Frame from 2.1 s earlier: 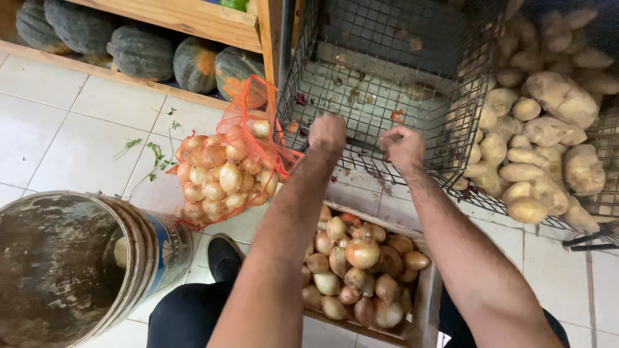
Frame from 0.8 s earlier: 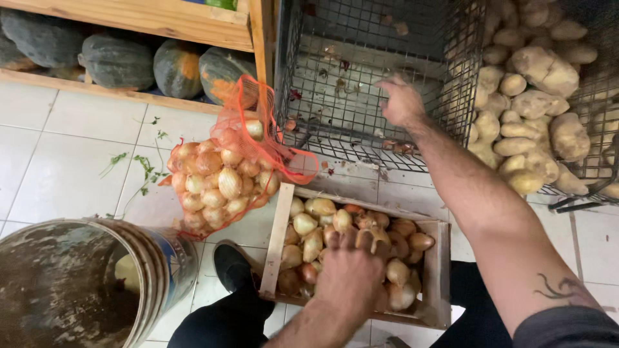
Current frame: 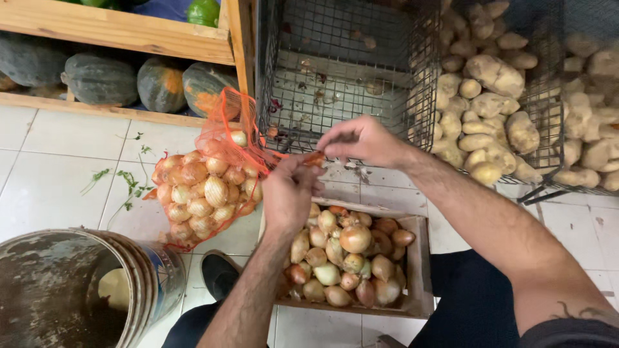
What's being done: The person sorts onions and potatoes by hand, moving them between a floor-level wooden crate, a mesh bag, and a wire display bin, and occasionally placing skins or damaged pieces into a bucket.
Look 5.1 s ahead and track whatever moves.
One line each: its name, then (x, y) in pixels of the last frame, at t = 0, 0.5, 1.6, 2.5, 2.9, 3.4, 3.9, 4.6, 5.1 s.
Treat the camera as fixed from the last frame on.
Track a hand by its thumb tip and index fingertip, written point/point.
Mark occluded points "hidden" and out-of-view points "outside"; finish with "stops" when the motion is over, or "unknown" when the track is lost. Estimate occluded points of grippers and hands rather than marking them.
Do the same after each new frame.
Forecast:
orange onion skin piece: (313, 159) (304, 156) (317, 159) (323, 161) (352, 191) hidden hidden hidden hidden
left hand: (320, 171)/(311, 152) (303, 164)/(307, 158) (318, 165)/(319, 159) (320, 167)/(322, 162) (343, 183)/(339, 187) (362, 186)/(361, 187) (361, 192)/(361, 205) stops
right hand: (328, 152)/(323, 143) (373, 151)/(369, 154) (365, 147)/(363, 146) (370, 150)/(355, 142) (357, 108)/(355, 104) unknown

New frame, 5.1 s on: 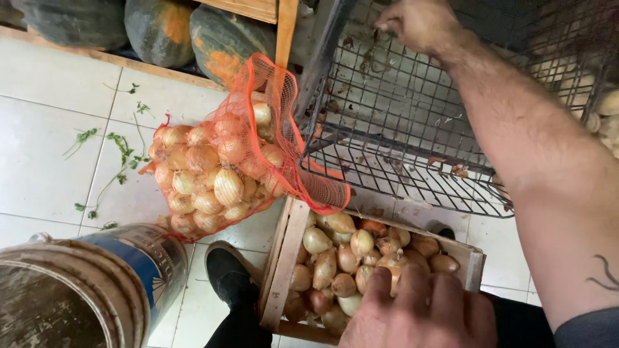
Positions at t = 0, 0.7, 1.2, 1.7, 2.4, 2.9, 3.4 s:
left hand: (458, 294)/(454, 317) outside/(176, 336) outside outside outside/(397, 336) (397, 341)/(398, 331) (407, 335)/(407, 325)
right hand: (385, 24)/(378, 24) (209, 304)/(205, 298) (122, 314)/(97, 309) (346, 128)/(341, 114) (317, 134)/(312, 123) (334, 128)/(317, 127) (337, 69)/(335, 71)

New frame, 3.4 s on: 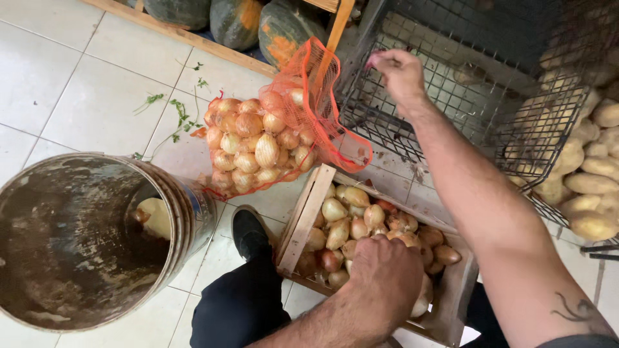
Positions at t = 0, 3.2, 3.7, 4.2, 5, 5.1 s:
large yellow onion: (404, 241) (404, 241) (404, 241) (404, 241) (400, 239) (390, 237)
right hand: (376, 62)/(374, 63) (494, 26)/(489, 19) (449, 10)/(449, 8) (431, 43)/(435, 18) (390, 252)/(389, 216) (378, 251)/(383, 216)

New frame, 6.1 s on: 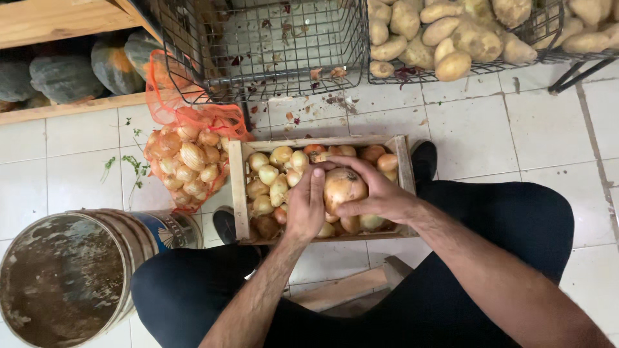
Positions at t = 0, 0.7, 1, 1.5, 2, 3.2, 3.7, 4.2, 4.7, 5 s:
large yellow onion: (344, 189) (356, 172) (353, 175) (345, 172) (351, 156) (332, 172) (345, 173) (340, 173) (343, 168) (348, 171)
left hand: (319, 166)/(335, 162) (337, 182)/(331, 168) (329, 179)/(330, 176) (321, 187)/(323, 172) (328, 197)/(327, 197) (308, 161)/(316, 156) (326, 176)/(323, 174) (312, 168)/(311, 164) stops
right hand: (334, 211)/(327, 156) (348, 196)/(352, 144) (343, 204)/(347, 148) (332, 201)/(337, 146) (338, 176)/(341, 133) (337, 151)/(325, 150) (337, 151)/(331, 153) (337, 159)/(329, 153) (346, 152)/(336, 147) (358, 165)/(336, 143)

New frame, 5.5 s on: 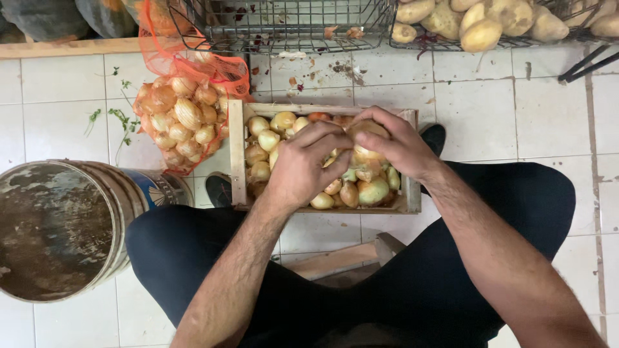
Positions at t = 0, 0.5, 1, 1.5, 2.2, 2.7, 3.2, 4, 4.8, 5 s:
large yellow onion: (368, 141) (366, 143) (367, 147) (369, 144) (366, 141) (376, 147) (376, 160) (366, 149) (358, 121) (340, 111)
left hand: (353, 150)/(355, 144) (346, 151)/(348, 136) (347, 147)/(347, 146) (349, 147)/(350, 141) (338, 138)/(338, 137) (320, 126)/(323, 120) (355, 167)/(362, 148) (366, 151)/(354, 119) (372, 161)/(356, 86) (363, 124)/(349, 87)
right hand: (356, 133)/(349, 118) (360, 127)/(350, 123) (363, 123)/(347, 122) (359, 136)/(351, 121) (367, 136)/(354, 116) (388, 162)/(366, 110) (375, 174)/(357, 115) (376, 168)/(359, 114) (381, 106)/(345, 100) (373, 106)/(335, 103)

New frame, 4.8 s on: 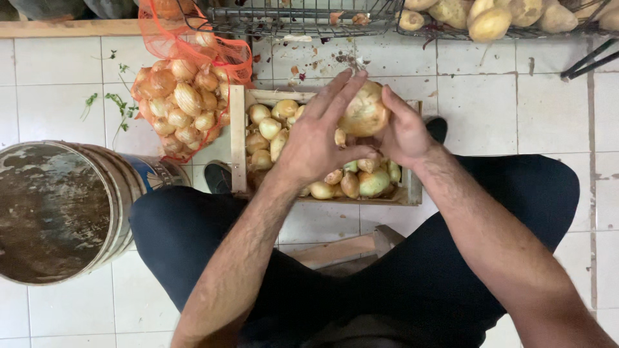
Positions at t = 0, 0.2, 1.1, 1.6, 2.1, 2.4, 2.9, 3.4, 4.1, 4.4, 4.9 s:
large yellow onion: (363, 108) (345, 98) (365, 94) (364, 92) (375, 88) (371, 88) (379, 82) (370, 94) (367, 98) (389, 81) (375, 99)
left hand: (375, 149)/(362, 72) (368, 111)/(355, 73) (364, 122)/(351, 84) (352, 115)/(351, 119) (373, 127)/(355, 78) (359, 110)/(355, 95) (354, 125)/(362, 125) (352, 108)/(358, 94) (349, 114)/(347, 123) (355, 137)/(355, 141) (365, 123)/(367, 113)
right hand: (387, 93)/(349, 87) (378, 93)/(339, 90) (379, 101)/(368, 64) (373, 102)/(367, 64) (385, 95)/(388, 62) (365, 110)/(388, 66) (395, 89)/(393, 58) (389, 87)/(373, 62) (386, 90)/(366, 67) (422, 64)/(382, 64) (400, 75)/(370, 73)

